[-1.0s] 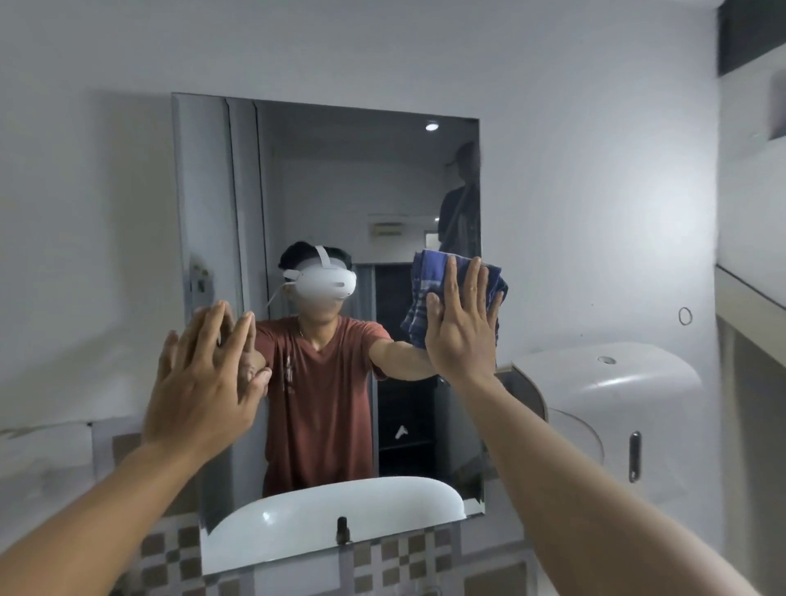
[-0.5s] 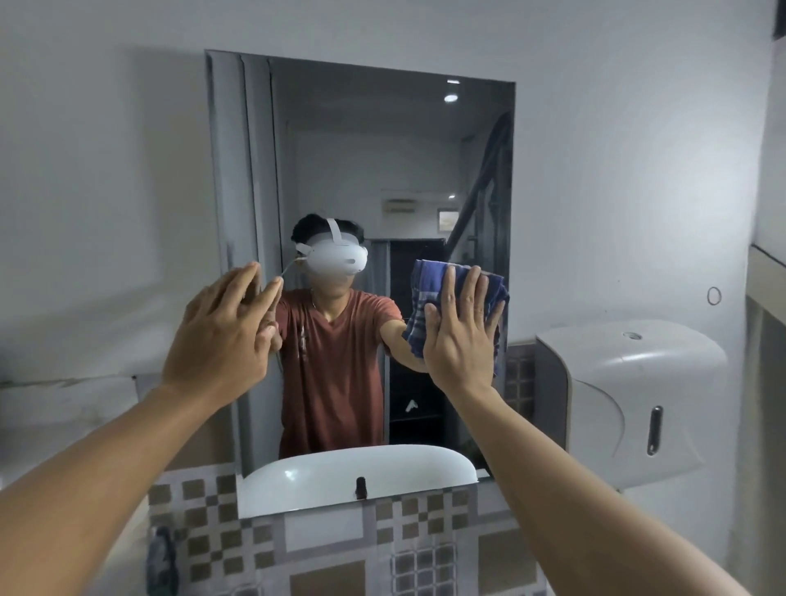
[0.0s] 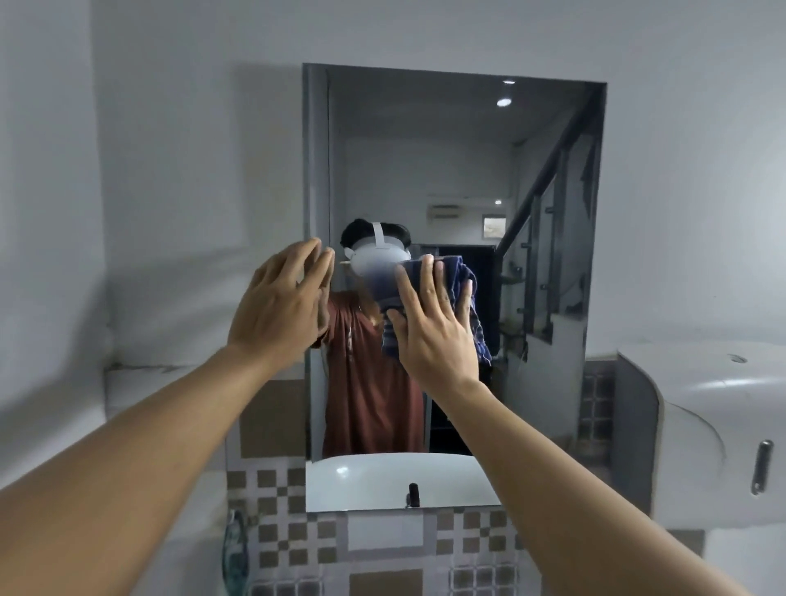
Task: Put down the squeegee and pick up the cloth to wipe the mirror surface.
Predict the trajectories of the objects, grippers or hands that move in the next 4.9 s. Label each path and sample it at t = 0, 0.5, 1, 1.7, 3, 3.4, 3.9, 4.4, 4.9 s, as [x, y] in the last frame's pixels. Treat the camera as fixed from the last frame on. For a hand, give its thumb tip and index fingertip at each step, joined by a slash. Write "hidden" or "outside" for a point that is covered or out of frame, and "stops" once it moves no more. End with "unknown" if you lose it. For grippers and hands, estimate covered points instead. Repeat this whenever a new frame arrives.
blue plaid cloth: [435, 305] [361, 380] [455, 364] [547, 386] [379, 441] [475, 408] [549, 418] [514, 454] [398, 457]
left hand: [317, 286]/[320, 253] [313, 282]/[321, 243] [354, 323]/[352, 272] [354, 324]/[350, 271] [336, 347]/[346, 299] [342, 356]/[346, 303] [348, 361]/[349, 304] [353, 392]/[348, 340] [335, 374]/[346, 339]
right hand: [398, 310]/[406, 267] [335, 406]/[324, 364] [428, 382]/[425, 339] [514, 390]/[551, 352] [354, 476]/[339, 431] [452, 429]/[453, 381] [526, 422]/[551, 384] [490, 460]/[514, 422] [377, 483]/[374, 436]

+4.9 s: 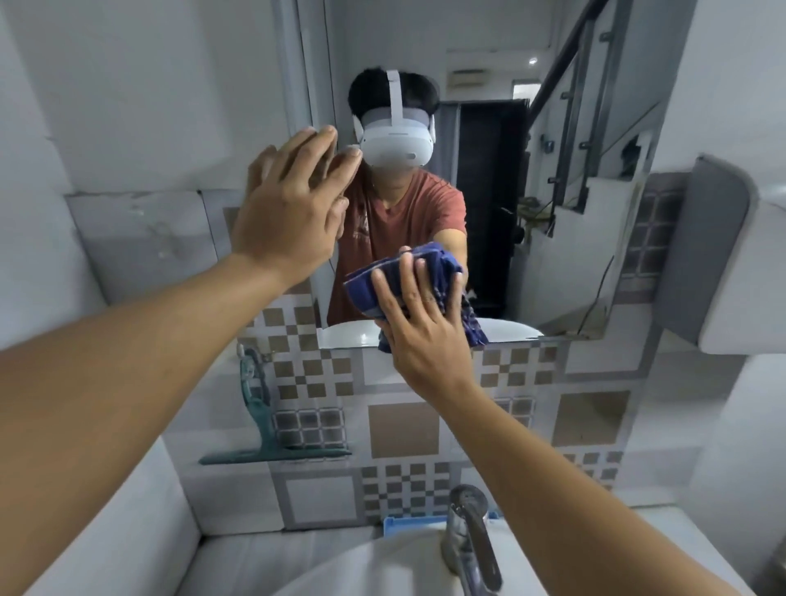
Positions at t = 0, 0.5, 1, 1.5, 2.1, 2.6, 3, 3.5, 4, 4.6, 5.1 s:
blue plaid cloth: [414, 292] [423, 298] [576, 288] [520, 326] [381, 335] [365, 394] [375, 355] [287, 320] [133, 295] [128, 242] [127, 238]
left hand: [334, 192]/[344, 148] [335, 194]/[345, 151] [337, 201]/[357, 154] [335, 193]/[342, 145] [333, 195]/[335, 145] [330, 197]/[335, 152] [321, 288]/[354, 281] [279, 256]/[267, 258] [86, 237]/[82, 211] [97, 203]/[93, 208] [120, 218]/[125, 212]
right hand: [391, 320]/[385, 270] [407, 338]/[383, 285] [557, 289]/[598, 252] [503, 319]/[557, 303] [367, 370]/[341, 323] [364, 428]/[323, 401] [381, 343]/[370, 317] [335, 253]/[307, 239] [192, 227]/[162, 189] [171, 214]/[149, 190] [150, 217]/[152, 193]

